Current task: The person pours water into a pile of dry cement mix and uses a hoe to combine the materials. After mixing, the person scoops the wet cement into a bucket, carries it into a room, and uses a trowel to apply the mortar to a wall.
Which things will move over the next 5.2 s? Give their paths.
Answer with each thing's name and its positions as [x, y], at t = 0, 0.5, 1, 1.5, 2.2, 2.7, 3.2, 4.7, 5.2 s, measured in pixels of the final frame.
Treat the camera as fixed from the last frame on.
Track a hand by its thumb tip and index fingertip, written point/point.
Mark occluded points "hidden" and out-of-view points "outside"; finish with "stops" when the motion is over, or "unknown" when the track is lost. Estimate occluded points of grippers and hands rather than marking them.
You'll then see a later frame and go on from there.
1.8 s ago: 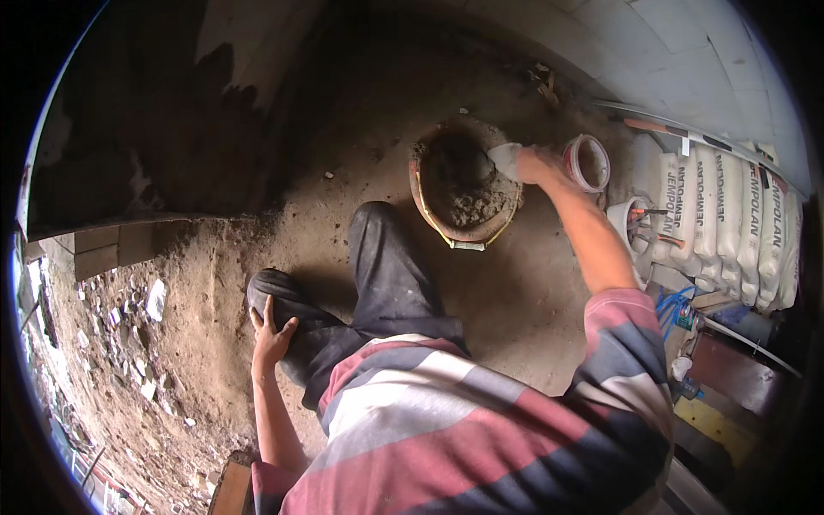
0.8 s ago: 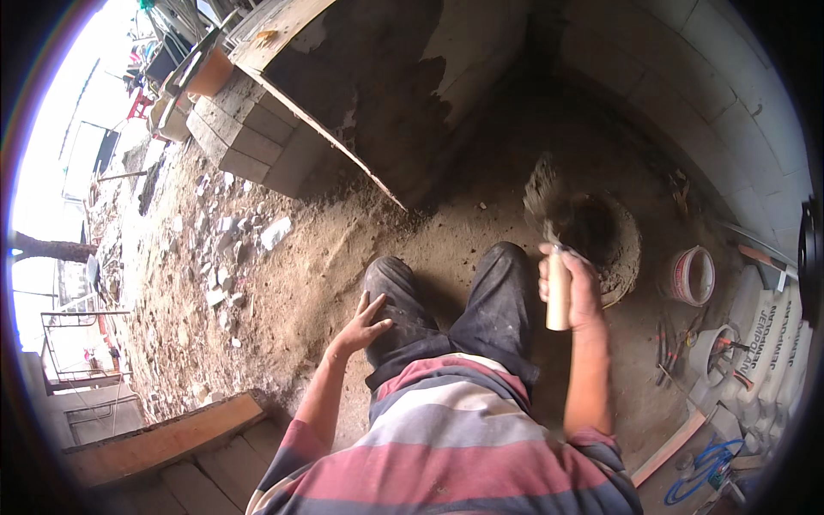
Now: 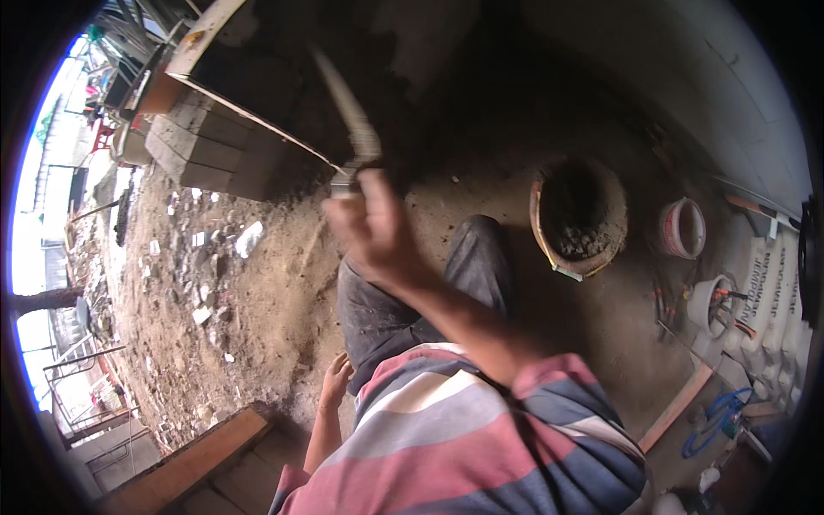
trowel with wooden handle: [360, 157] [599, 198] [597, 199] [586, 214] [582, 211] [537, 191] [496, 193] [594, 206] [584, 215]
left hand: [346, 364]/[346, 354] [336, 341]/[334, 336] [369, 296]/[359, 271] [339, 300]/[342, 291] [343, 310]/[350, 311] [310, 372]/[308, 366] [346, 366]/[345, 360] [383, 299]/[369, 272] [374, 295]/[362, 269]
right hand: [345, 200]/[354, 190] [602, 217]/[603, 214] [607, 205]/[610, 206] [588, 212]/[590, 227] [596, 228]/[577, 221] [460, 161]/[489, 154] [485, 230]/[486, 225] [604, 212]/[604, 209] [585, 216]/[590, 231]

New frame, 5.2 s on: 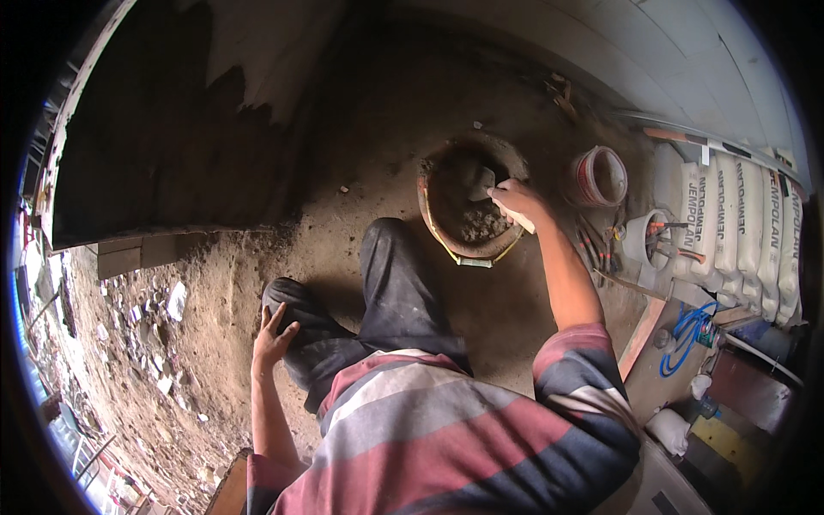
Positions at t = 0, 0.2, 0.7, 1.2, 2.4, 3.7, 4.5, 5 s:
trowel with wooden handle: [489, 191] [504, 203] [444, 188] [506, 251] [132, 288] [352, 189] [495, 192] [493, 207]
left hand: [299, 327]/[282, 303] [292, 322]/[276, 301] [290, 332]/[285, 316] [284, 409]/[279, 404] [104, 245]/[74, 219] [69, 218]/[64, 192] [78, 220]/[62, 195] [270, 324]/[255, 313]
right hand: [490, 191]/[499, 205] [507, 206]/[509, 219] [471, 198]/[448, 202] [443, 232]/[453, 207] [117, 262]/[126, 286] [314, 222]/[315, 191] [489, 215]/[496, 205] [489, 202]/[492, 211]

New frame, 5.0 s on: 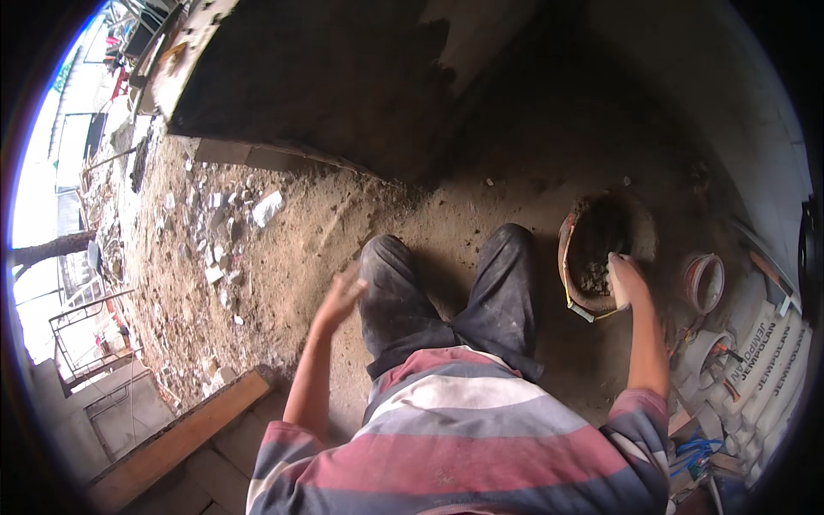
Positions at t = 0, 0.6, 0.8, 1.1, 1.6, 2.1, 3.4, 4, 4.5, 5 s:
trowel with wooden handle: [613, 261] [621, 258] [643, 248] [620, 249] [626, 271] [597, 194] [629, 241] [617, 251] [625, 266] [641, 214]
left hand: [366, 274]/[352, 256] [399, 284]/[378, 248] [396, 285]/[375, 251] [391, 281]/[372, 258] [403, 282]/[386, 251] [399, 278]/[369, 244] [405, 275]/[388, 242] [402, 273]/[387, 238] [401, 271]/[387, 237] [393, 280]/[378, 246]
right hand: [613, 256]/[610, 265] [631, 267]/[633, 265] [648, 264]/[648, 261] [616, 249]/[616, 260] [619, 276]/[616, 285] [564, 182]/[571, 184] [629, 255]/[628, 254] [611, 251]/[611, 266] [615, 272]/[615, 276] [610, 199]/[609, 198]

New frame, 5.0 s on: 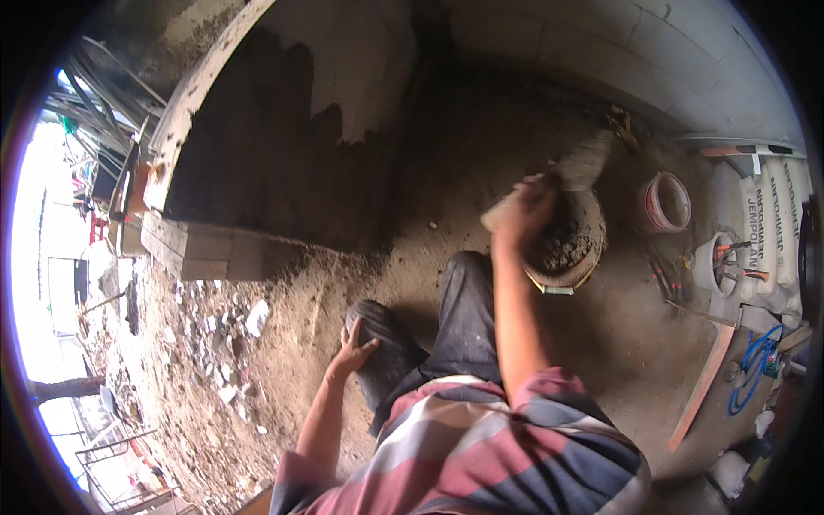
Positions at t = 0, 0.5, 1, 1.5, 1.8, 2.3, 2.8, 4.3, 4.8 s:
trowel with wooden handle: [556, 178] [437, 179] [574, 218] [567, 233] [578, 221] [593, 200] [560, 241] [445, 189] [546, 216]
left hand: [376, 344]/[354, 319] [378, 342]/[358, 317] [380, 338]/[357, 314] [382, 337]/[361, 311] [383, 332]/[361, 308] [383, 332]/[362, 310] [373, 348]/[365, 329] [384, 345]/[363, 318] [386, 330]/[360, 304]
right hand: [521, 181]/[523, 182] [435, 209]/[446, 197] [568, 228]/[575, 236] [569, 234]/[574, 241] [576, 237]/[584, 237] [600, 215]/[601, 214] [560, 242]/[565, 250] [442, 216]/[449, 212] [556, 228]/[554, 225]

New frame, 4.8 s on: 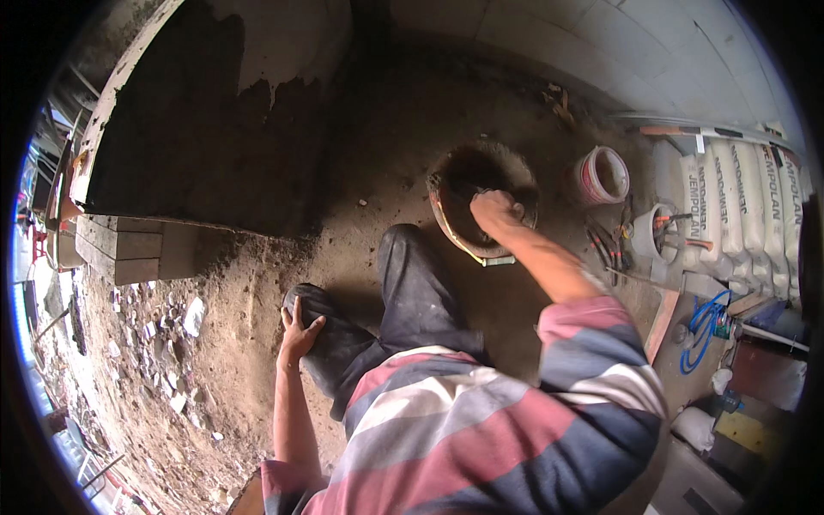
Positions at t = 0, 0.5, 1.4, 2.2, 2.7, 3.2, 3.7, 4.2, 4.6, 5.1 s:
trowel with wooden handle: [476, 192] [497, 170] [494, 223] [528, 129] [387, 188] [464, 200] [481, 174] [469, 227] [493, 218] [489, 202]
left hand: [324, 321]/[295, 297] [322, 324]/[295, 300] [321, 319]/[293, 295] [321, 333]/[292, 309] [323, 338]/[304, 317] [319, 348]/[298, 327] [319, 354]/[298, 331] [323, 339]/[292, 318] stops
right hand: [487, 203]/[486, 200] [508, 185]/[510, 180] [486, 238]/[498, 227] [500, 121]/[505, 121] [381, 227]/[380, 225] [481, 219]/[482, 217] [488, 186]/[493, 181] [460, 221]/[468, 233] [484, 227]/[494, 224] [496, 200]/[481, 202]

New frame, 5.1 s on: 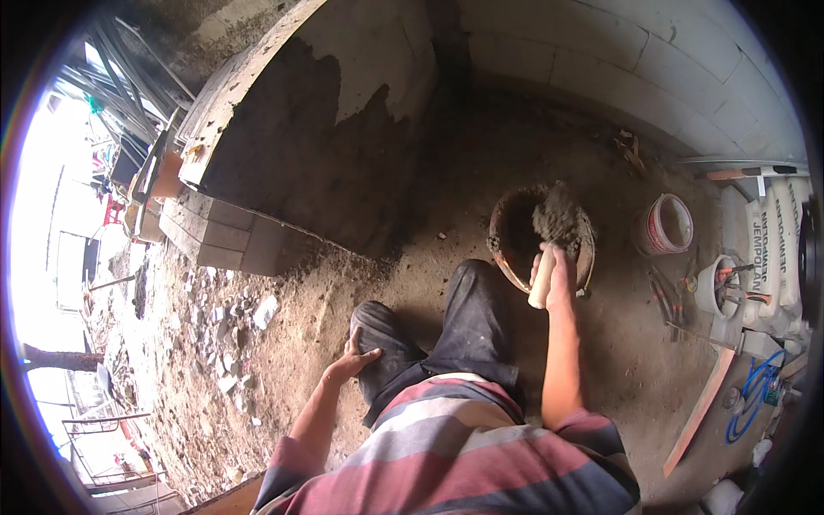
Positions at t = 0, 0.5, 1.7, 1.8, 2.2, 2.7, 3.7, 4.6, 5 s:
trowel with wooden handle: [551, 245] [376, 167] [586, 286] [564, 304] [547, 260] [540, 263] [555, 259] [571, 236] [577, 246]
mortar bucket with yellow handle: [541, 241] [541, 241] [555, 253] [552, 253] [544, 247] [543, 243] [548, 248] [535, 240] [545, 249]
left hand: [382, 352]/[358, 329] [377, 350]/[357, 327] [520, 243]/[521, 230] [520, 245]/[520, 233] [507, 227]/[501, 212] [512, 264]/[509, 258] [521, 279]/[516, 270] [502, 254]/[496, 246] [521, 243]/[521, 228]
right hand: [557, 243]/[544, 245] [367, 161]/[378, 153] [586, 293]/[584, 288] [567, 311]/[567, 305] [562, 263]/[550, 265] [558, 274]/[559, 268] [564, 274]/[563, 269] [593, 259]/[579, 235] [585, 271]/[586, 264]

